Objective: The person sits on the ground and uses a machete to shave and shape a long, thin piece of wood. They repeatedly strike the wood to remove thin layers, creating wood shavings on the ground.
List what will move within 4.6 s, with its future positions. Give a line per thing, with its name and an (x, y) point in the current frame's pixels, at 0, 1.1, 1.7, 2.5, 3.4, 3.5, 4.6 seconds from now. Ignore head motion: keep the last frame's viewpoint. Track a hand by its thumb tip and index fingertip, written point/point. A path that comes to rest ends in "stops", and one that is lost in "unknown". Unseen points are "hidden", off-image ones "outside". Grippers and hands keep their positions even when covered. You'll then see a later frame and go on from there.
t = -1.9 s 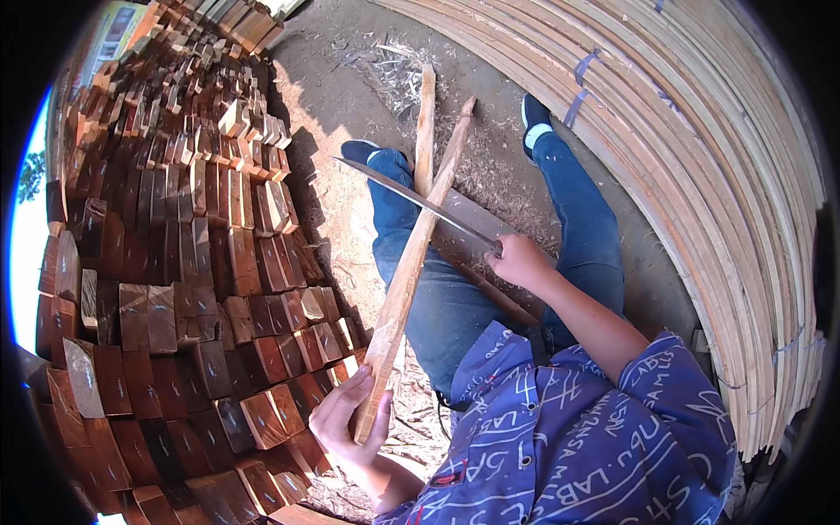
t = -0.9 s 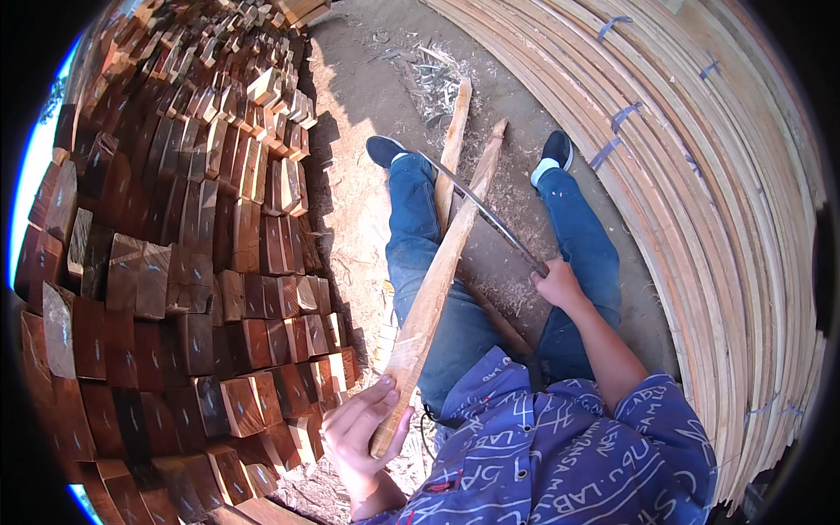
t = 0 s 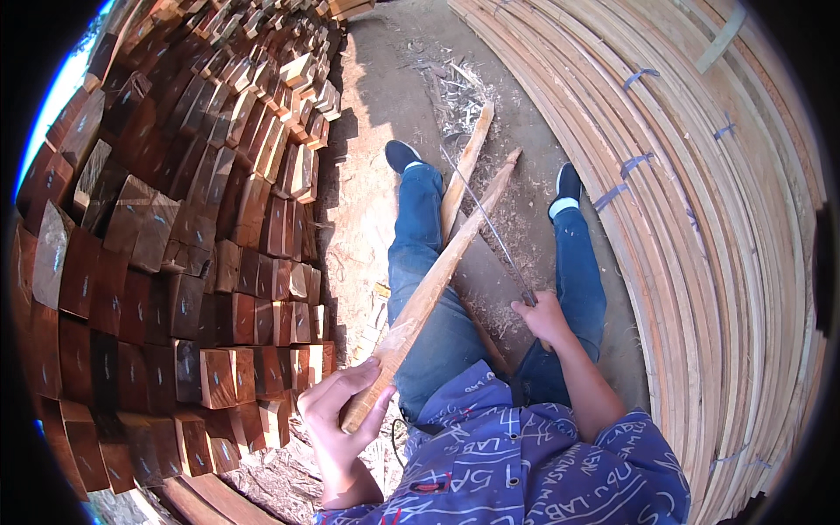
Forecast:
machete: (488, 222) (418, 238) (463, 221) (461, 220) (431, 240) (416, 247) (459, 220)
left hand: (384, 383)/(370, 370) (401, 378)/(395, 365) (406, 381)/(394, 367) (397, 378)/(384, 365) (362, 372)/(356, 373) (363, 373)/(356, 375) (385, 382)/(371, 381)
right hand: (514, 308)/(524, 314) (492, 317)/(497, 315) (506, 304)/(513, 307) (507, 299)/(517, 305) (489, 313)/(497, 315) (485, 319)/(493, 320) (520, 279)/(524, 279)

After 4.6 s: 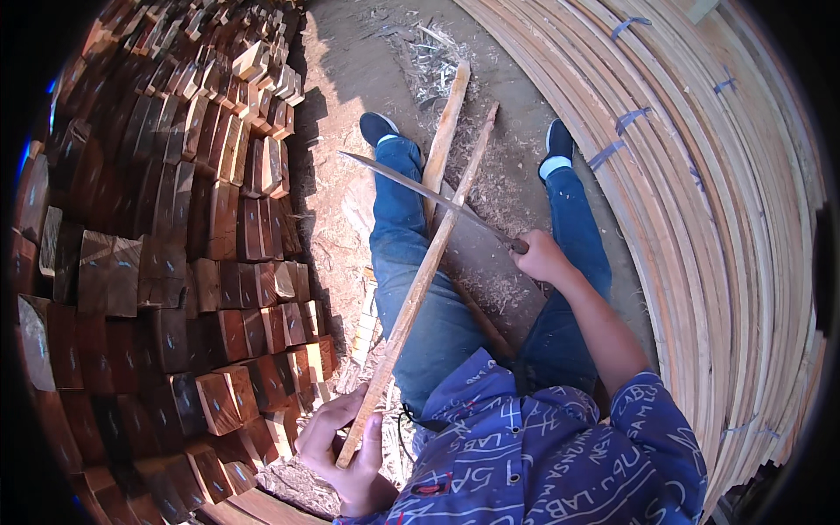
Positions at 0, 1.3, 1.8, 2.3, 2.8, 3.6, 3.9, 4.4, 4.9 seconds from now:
machete: (438, 198) (401, 229) (455, 182) (411, 220) (452, 184) (453, 174) (450, 174) (466, 165) (567, 216)
long tapered wooden slat with notched tip: (424, 276) (418, 259) (420, 263) (416, 259) (411, 254) (407, 243) (408, 244) (403, 242) (399, 249)
left hand: (370, 409)/(357, 407) (342, 403)/(327, 399) (359, 408)/(342, 404) (346, 403)/(331, 399) (336, 401)/(322, 398) (326, 398)/(314, 394) (326, 401)/(313, 395) (315, 394)/(301, 388) (309, 402)/(295, 398)
right hand: (513, 256)/(517, 256) (493, 289)/(496, 286) (521, 239)/(527, 238) (494, 283)/(499, 282) (522, 242)/(526, 240) (521, 228)/(525, 228) (515, 238)/(519, 237) (529, 226)/(534, 225) (587, 275)/(594, 282)

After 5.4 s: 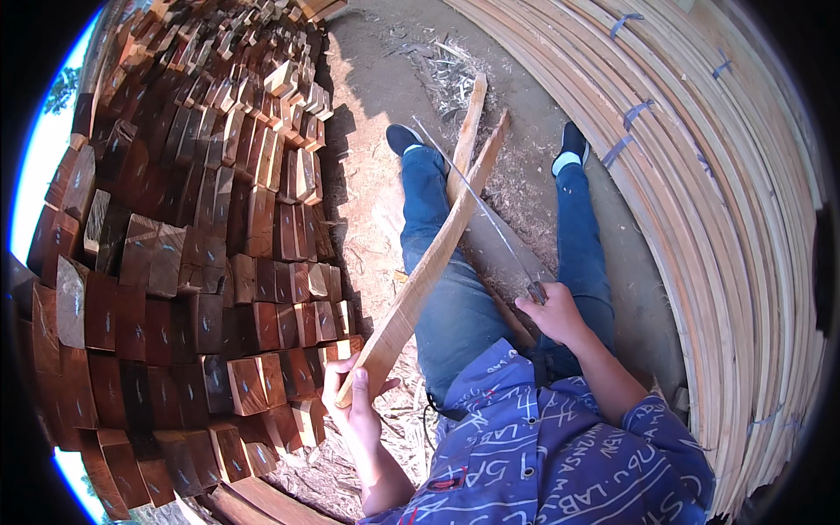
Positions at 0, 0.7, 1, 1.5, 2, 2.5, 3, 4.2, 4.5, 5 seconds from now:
machete: (479, 203) (484, 211) (441, 241) (472, 209) (396, 295) (443, 233) (453, 217) (510, 218) (383, 280) (459, 223)
long tapered wooden slat with notched tip: (433, 262) (464, 285) (456, 273) (459, 266) (448, 262) (442, 260) (437, 258) (430, 250) (436, 257) (457, 274)
left hand: (354, 365)/(357, 359) (436, 387)/(426, 377) (410, 376)/(403, 373) (408, 382)/(403, 377) (389, 382)/(383, 377) (377, 376)/(372, 375) (368, 378)/(363, 379) (351, 368)/(349, 369) (354, 375)/(357, 366) (405, 391)/(403, 382)
right hand: (520, 301)/(533, 304) (536, 285)/(543, 287) (507, 328)/(518, 326) (536, 267)/(540, 265) (509, 303)/(512, 299) (522, 286)/(525, 283) (532, 259)/(534, 255) (542, 290)/(550, 292) (478, 329)/(488, 323) (524, 280)/(528, 281)

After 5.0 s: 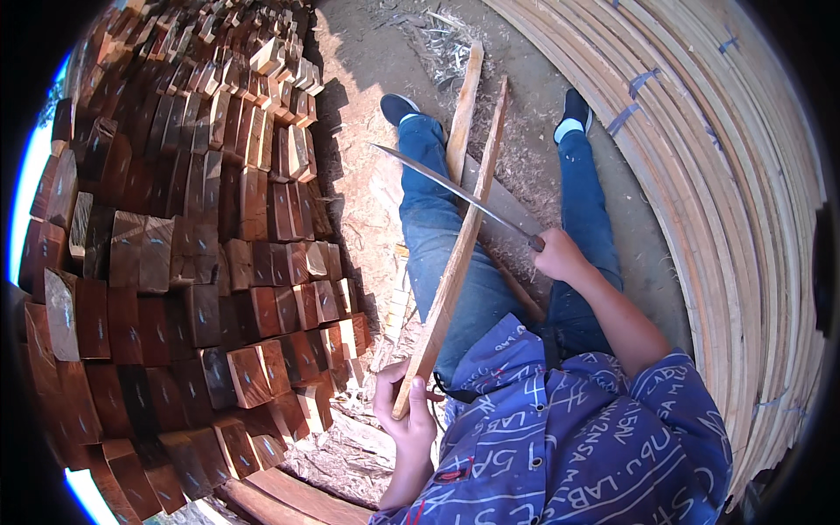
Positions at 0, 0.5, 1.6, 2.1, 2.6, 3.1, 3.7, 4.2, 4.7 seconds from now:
machete: (461, 193) (398, 264) (419, 212) (406, 229) (402, 223) (558, 157) (406, 230) (418, 228) (430, 245)
long tapered wooden slat with notched tip: (463, 247) (456, 242) (436, 234) (431, 235) (427, 232) (432, 225) (440, 230) (459, 243) (462, 231)
left hand: (412, 376)/(410, 365) (394, 371)/(391, 365) (358, 363)/(360, 364) (351, 361)/(352, 360) (342, 360)/(341, 361) (347, 363)/(347, 362) (366, 365)/(359, 363) (427, 378)/(419, 367) (436, 375)/(442, 369)
right hand: (531, 251)/(536, 252) (513, 272)/(516, 268) (507, 243)/(509, 241) (507, 246)/(508, 239) (498, 251)/(500, 247) (573, 195)/(579, 198) (489, 290)/(502, 289) (514, 267)/(518, 261) (540, 274)/(546, 272)

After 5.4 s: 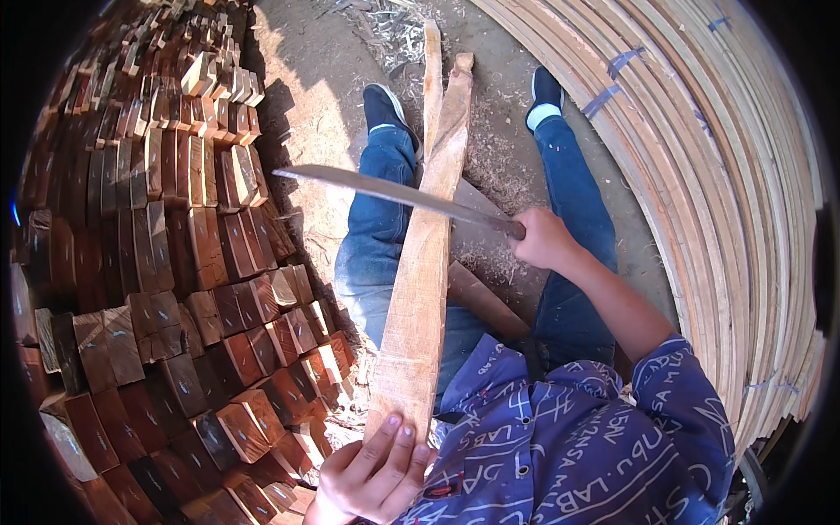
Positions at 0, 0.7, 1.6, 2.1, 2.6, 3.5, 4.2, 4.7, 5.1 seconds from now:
machete: (404, 196) (399, 184) (396, 183) (489, 112) (352, 242) (356, 278) (368, 258) (366, 234) (416, 160)
long tapered wooden slat with notched tip: (424, 256) (416, 217) (408, 206) (412, 208) (412, 211) (406, 227) (410, 218) (394, 214) (397, 214)
left hand: (432, 451)/(424, 447) (399, 451)/(385, 446) (383, 444)/(367, 439) (385, 444)/(369, 440) (376, 443)/(364, 441) (381, 433)/(371, 432) (377, 454)/(362, 456) (329, 423)/(325, 425) (351, 418)/(342, 425)
right hand: (509, 249)/(517, 244) (510, 223)/(513, 218) (508, 229)/(512, 223) (550, 171)/(554, 168) (486, 268)/(494, 261) (495, 263)/(499, 254) (505, 253)/(503, 242) (496, 254)/(501, 244) (516, 192)/(521, 191)

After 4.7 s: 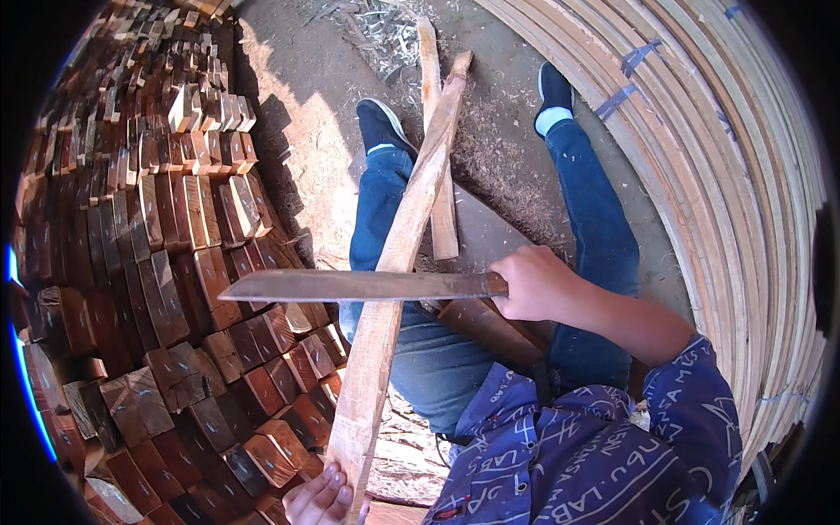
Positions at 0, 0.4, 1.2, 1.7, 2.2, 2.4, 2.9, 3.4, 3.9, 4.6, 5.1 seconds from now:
machete: (367, 285) (416, 190) (418, 188) (435, 175) (403, 219) (443, 160) (425, 178) (513, 153) (349, 321) (407, 198) (379, 232)
long tapered wooden slat with notched tip: (392, 269) (394, 272) (390, 282) (401, 288) (395, 288) (398, 288) (394, 280) (393, 284) (414, 323) (402, 315) (384, 284)
left hand: (344, 476)/(340, 478) (362, 474)/(355, 480) (374, 486)/(349, 480) (383, 483)/(364, 481) (377, 492)/(357, 488) (378, 492)/(355, 489) (377, 492)/(353, 488) (375, 496)/(350, 490) (414, 485)/(398, 491) (390, 496)/(372, 494) (365, 484)/(340, 474)
right hand: (503, 298)/(509, 285) (525, 220)/(531, 217) (519, 237)/(521, 234) (530, 211)/(535, 205) (523, 232)/(527, 223) (538, 208)/(542, 201) (531, 211)/(534, 208) (559, 243)/(575, 251) (495, 323)/(496, 312) (510, 252)/(514, 250) (491, 271)/(494, 264)

